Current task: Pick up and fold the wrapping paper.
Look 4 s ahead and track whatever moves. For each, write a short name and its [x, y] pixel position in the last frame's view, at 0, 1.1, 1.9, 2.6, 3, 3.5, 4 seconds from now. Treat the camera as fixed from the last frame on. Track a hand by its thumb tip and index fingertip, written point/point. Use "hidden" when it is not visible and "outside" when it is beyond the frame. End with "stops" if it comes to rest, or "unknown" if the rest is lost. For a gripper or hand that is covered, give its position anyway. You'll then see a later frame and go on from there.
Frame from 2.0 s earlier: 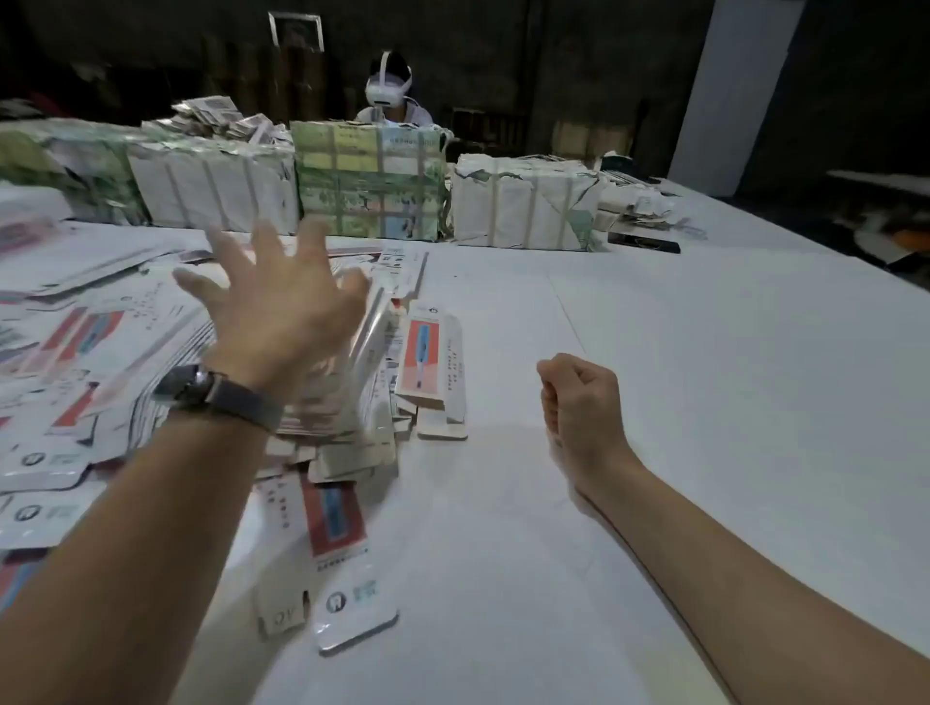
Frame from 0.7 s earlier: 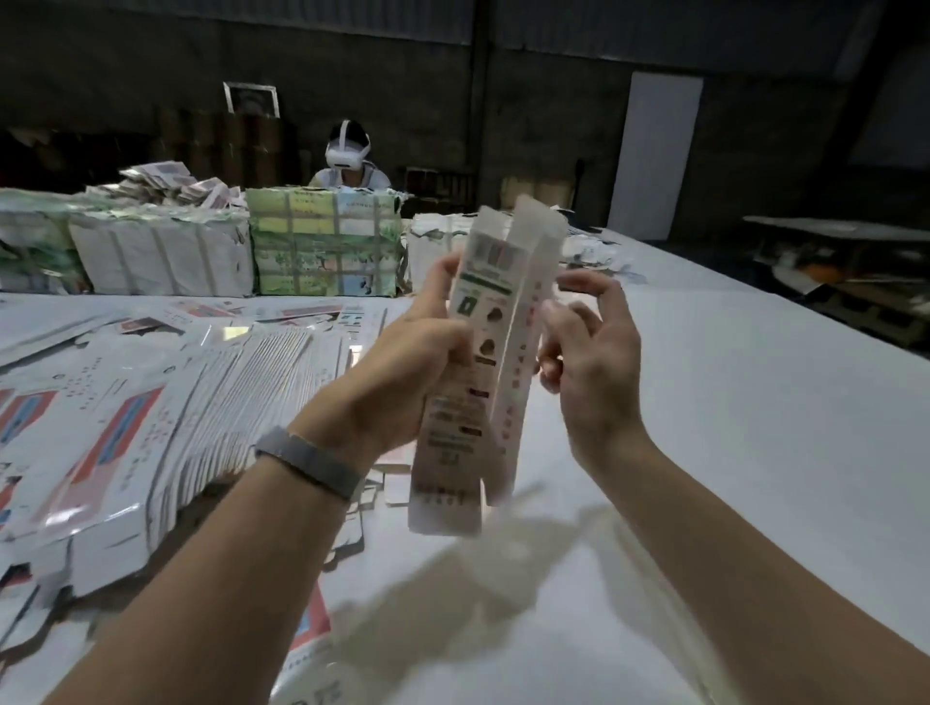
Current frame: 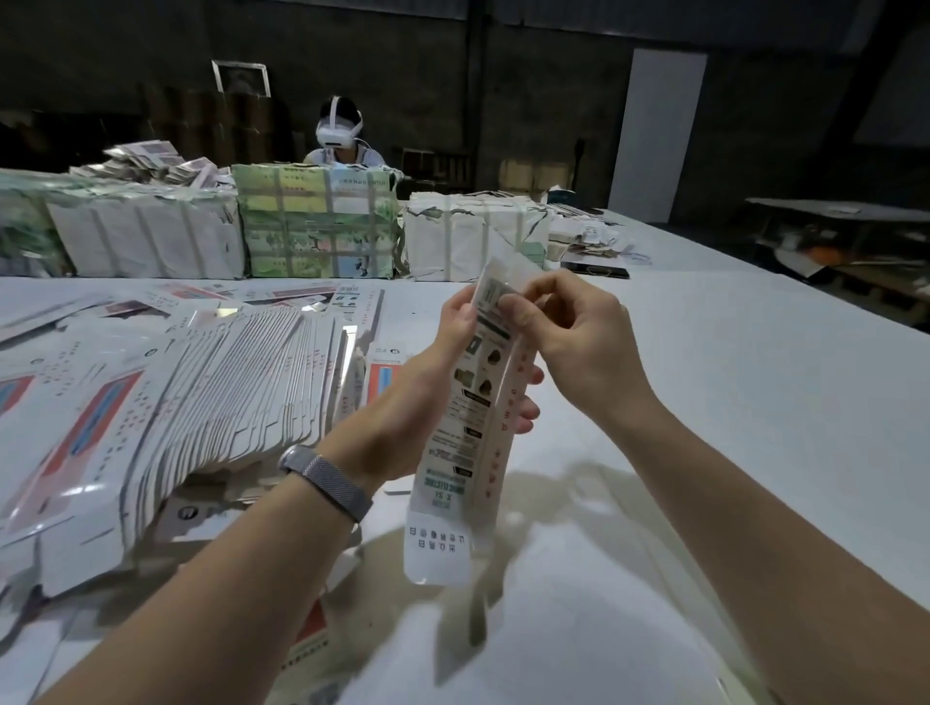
white printed toothbrush carton: [474, 414] [497, 423] [515, 442] [505, 453] [501, 458] [546, 462] hidden
left hand: [504, 319]/[521, 317] [476, 297]/[483, 288] [509, 319]/[504, 270] [506, 315]/[514, 273] [493, 303]/[503, 292] [494, 304]/[528, 309] [491, 339]/[519, 347]
right hand: [501, 297]/[515, 309] [519, 290]/[505, 297] [520, 290]/[507, 289] [533, 277]/[522, 297] [521, 279]/[506, 302] [492, 341]/[510, 275] [796, 413]/[794, 410]

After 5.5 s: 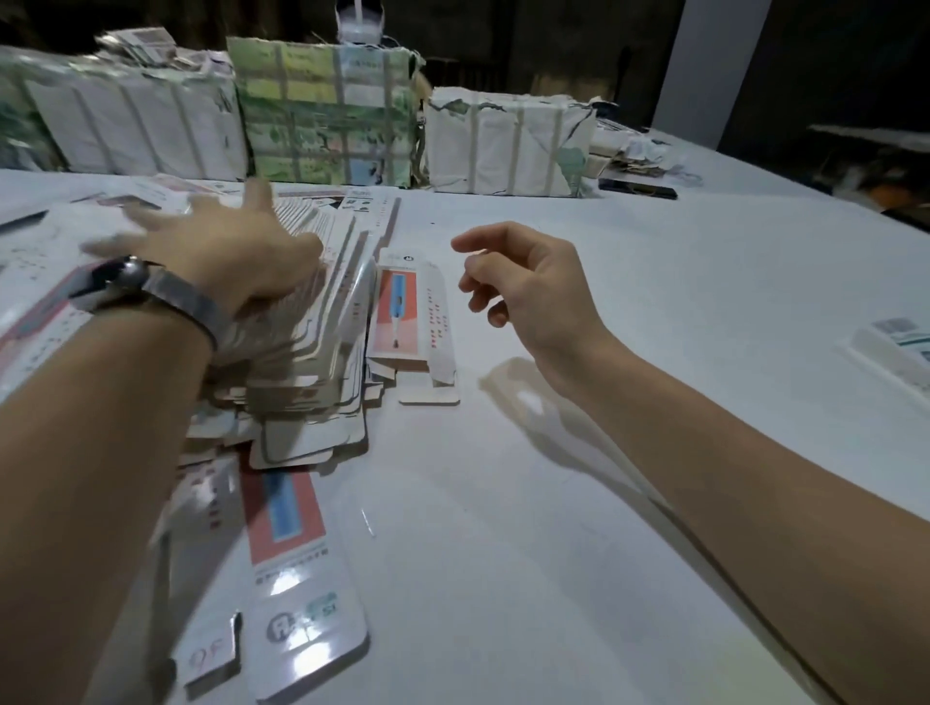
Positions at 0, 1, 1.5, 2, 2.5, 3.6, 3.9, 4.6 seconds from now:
white printed toothbrush carton: hidden hidden [485, 287] [504, 326] [499, 353] [544, 352] [544, 360] [550, 372]
left hand: [304, 244]/[257, 198] [360, 248]/[399, 210] [501, 115]/[531, 61] [492, 166]/[544, 155] [499, 182]/[568, 260] [511, 189]/[537, 193] [513, 180]/[495, 141] [554, 192]/[546, 149]
right hand: [475, 265]/[454, 255] [478, 264]/[457, 248] [555, 108]/[568, 45] [520, 188]/[524, 163] [522, 205]/[540, 237] [549, 189]/[542, 204] [552, 192]/[526, 189] [550, 203]/[545, 199]

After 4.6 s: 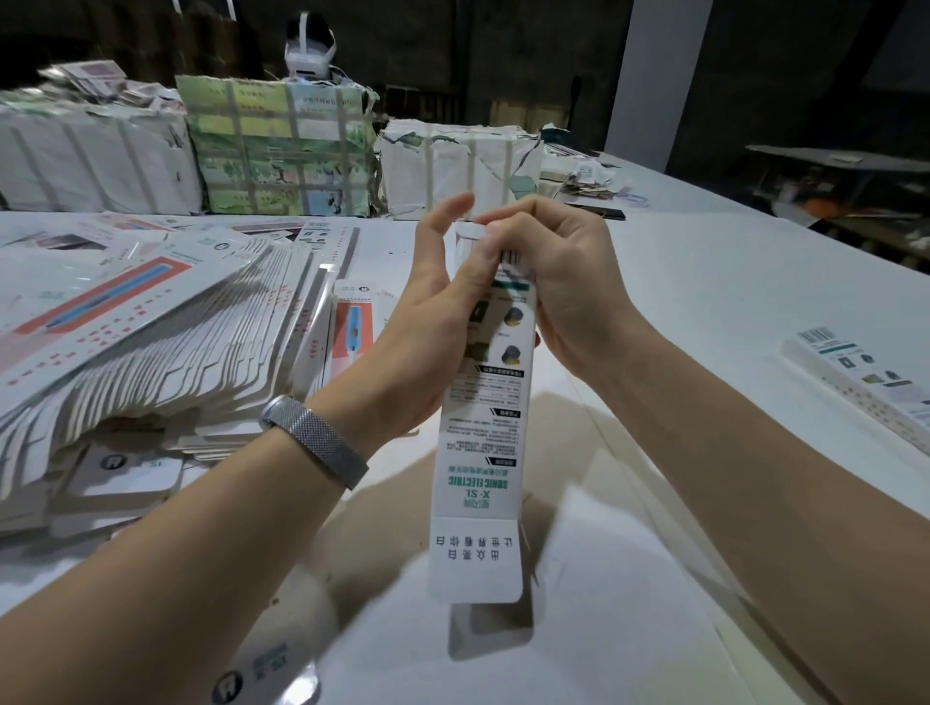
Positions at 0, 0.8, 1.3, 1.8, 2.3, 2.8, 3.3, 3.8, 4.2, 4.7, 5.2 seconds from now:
white printed toothbrush carton: [485, 407] [486, 410] [533, 348] [807, 370] [835, 385] stops
white printed toothbrush carton: hidden hidden hidden hidden hidden hidden [390, 260] [439, 269] [482, 339] [469, 360] [469, 377]
left hand: [488, 233]/[480, 192] [476, 230]/[475, 239] [448, 192]/[496, 209] [432, 227]/[472, 238] [319, 240]/[322, 227] [200, 276]/[157, 259] [398, 297]/[379, 265] [460, 34]/[466, 97] [458, 195]/[496, 184] [416, 184]/[514, 213] [462, 204]/[472, 184]
right hand: [488, 240]/[482, 238] [496, 215]/[480, 248] [447, 239]/[472, 189] [756, 333]/[755, 327] [440, 276]/[433, 273] [310, 311]/[292, 315] [407, 233]/[411, 250] [540, 102]/[501, 116] [524, 167]/[510, 127] [468, 210]/[467, 204] [493, 202]/[519, 224]

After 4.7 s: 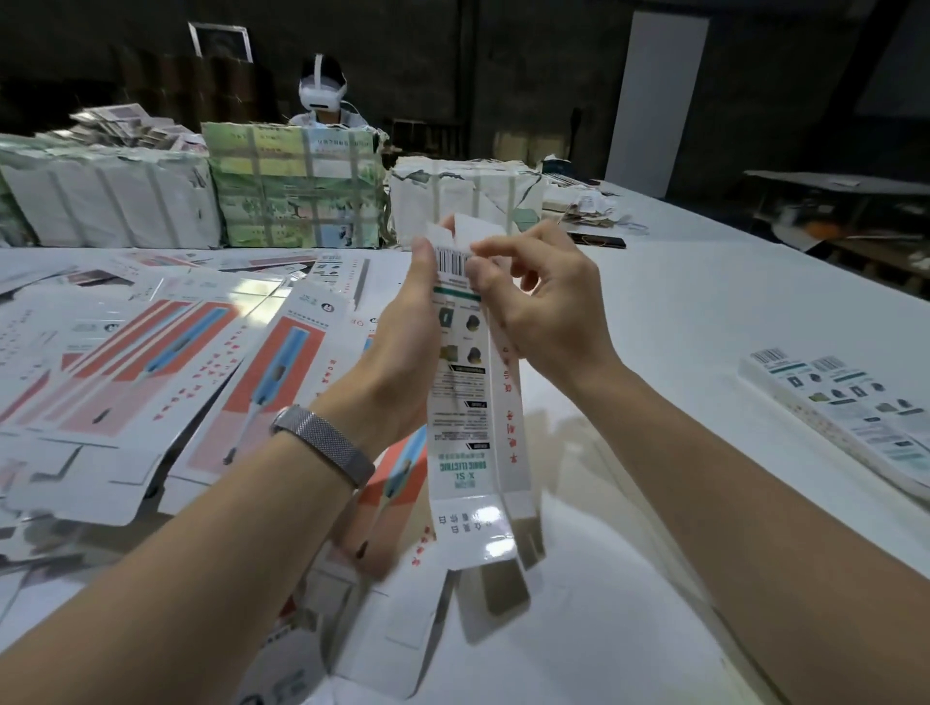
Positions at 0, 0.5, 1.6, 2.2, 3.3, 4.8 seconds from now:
white printed toothbrush carton: [477, 392] [480, 410] [518, 435] [531, 455] [527, 467] hidden
left hand: [427, 232]/[517, 259] [469, 249]/[477, 229] [487, 272]/[511, 284] [487, 287]/[481, 260] [513, 310]/[511, 298] [495, 399]/[485, 359]
right hand: [475, 253]/[473, 246] [498, 246]/[522, 266] [524, 265]/[512, 286] [529, 286]/[521, 290] [536, 279]/[516, 302] [628, 307]/[623, 283]

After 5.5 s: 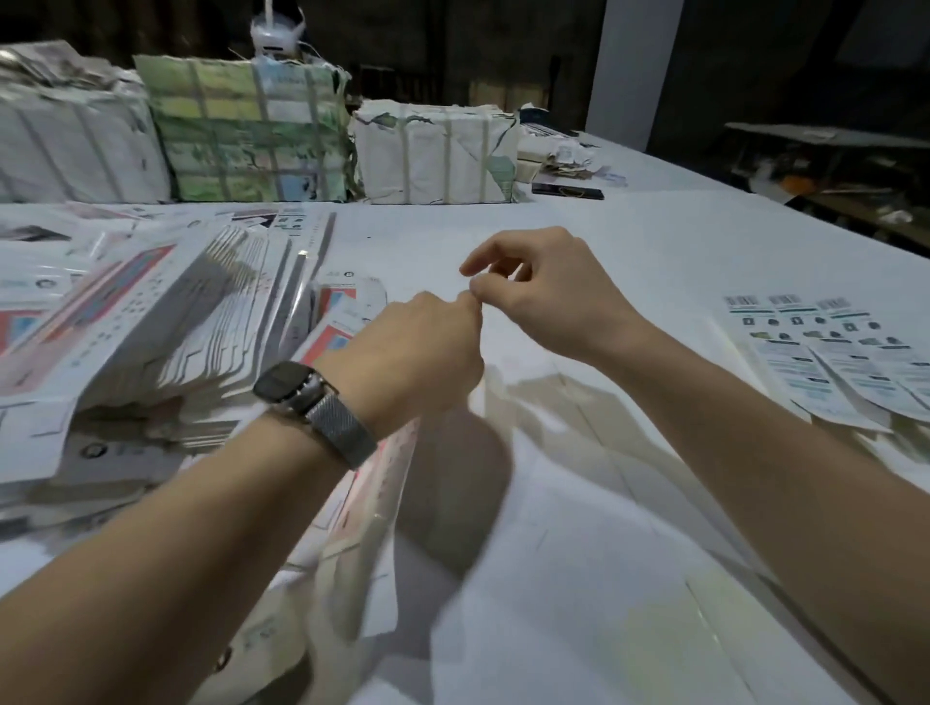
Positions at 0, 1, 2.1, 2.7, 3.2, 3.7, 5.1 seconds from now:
white printed toothbrush carton: [371, 480] [451, 340] [509, 370] [510, 364] [500, 372] [500, 386] [492, 404]
left hand: [457, 330]/[458, 298] [431, 179]/[472, 150] [509, 219]/[477, 180] [482, 220]/[479, 217] [491, 226]/[469, 193] [504, 238]/[484, 189] [515, 232]/[530, 197]
right hand: [475, 281]/[459, 277] [489, 224]/[482, 185] [514, 188]/[539, 204] [504, 204]/[491, 215] [517, 213]/[529, 187] [512, 218]/[502, 216] [547, 205]/[545, 226]

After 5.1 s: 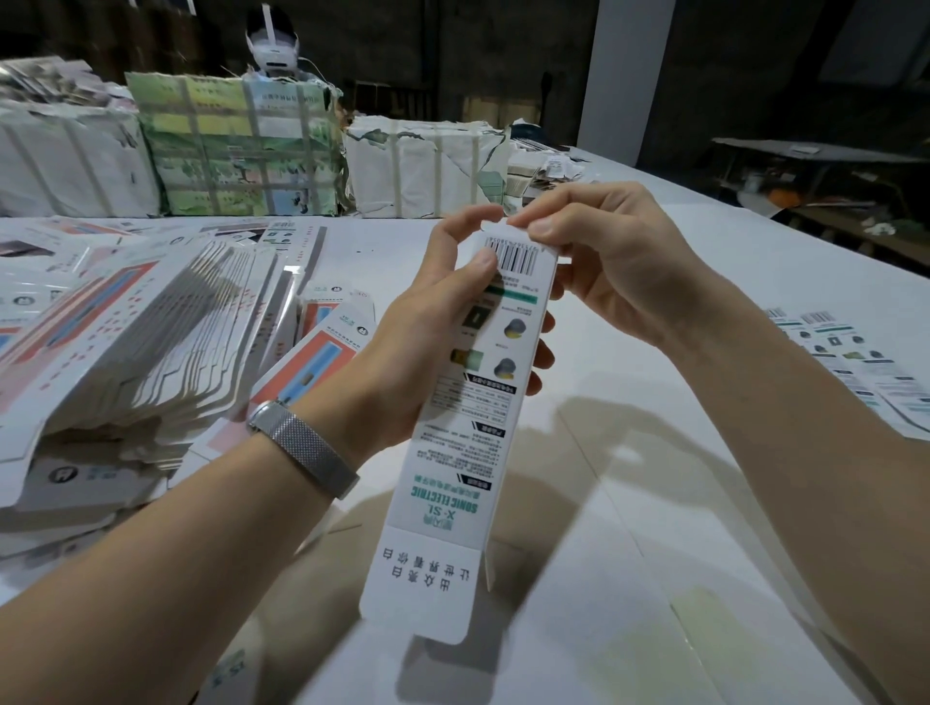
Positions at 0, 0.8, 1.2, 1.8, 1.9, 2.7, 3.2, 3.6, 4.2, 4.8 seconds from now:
white printed toothbrush carton: [468, 429] [462, 424] [464, 390] [491, 361] [522, 351] [753, 404] [753, 379] stops
white printed toothbrush carton: [298, 378] [298, 378] [298, 378] [298, 378] [298, 378] [298, 378] [298, 378] [344, 467] [435, 321] [457, 351]
left hand: [496, 251]/[511, 216] [498, 247]/[512, 221] [452, 228]/[458, 220] [450, 207]/[449, 206] [451, 195]/[465, 202] [452, 271]/[463, 262] [426, 376]/[413, 332] [403, 365]/[414, 337] [425, 267]/[453, 186] [440, 236]/[502, 255]
right hand: [529, 224]/[526, 246] [533, 226]/[521, 249] [487, 223]/[464, 225] [466, 225]/[469, 185] [446, 249]/[451, 194] [693, 341]/[706, 348] [626, 267]/[615, 237] [454, 323]/[435, 317] [507, 229]/[499, 186] [461, 248]/[483, 191]

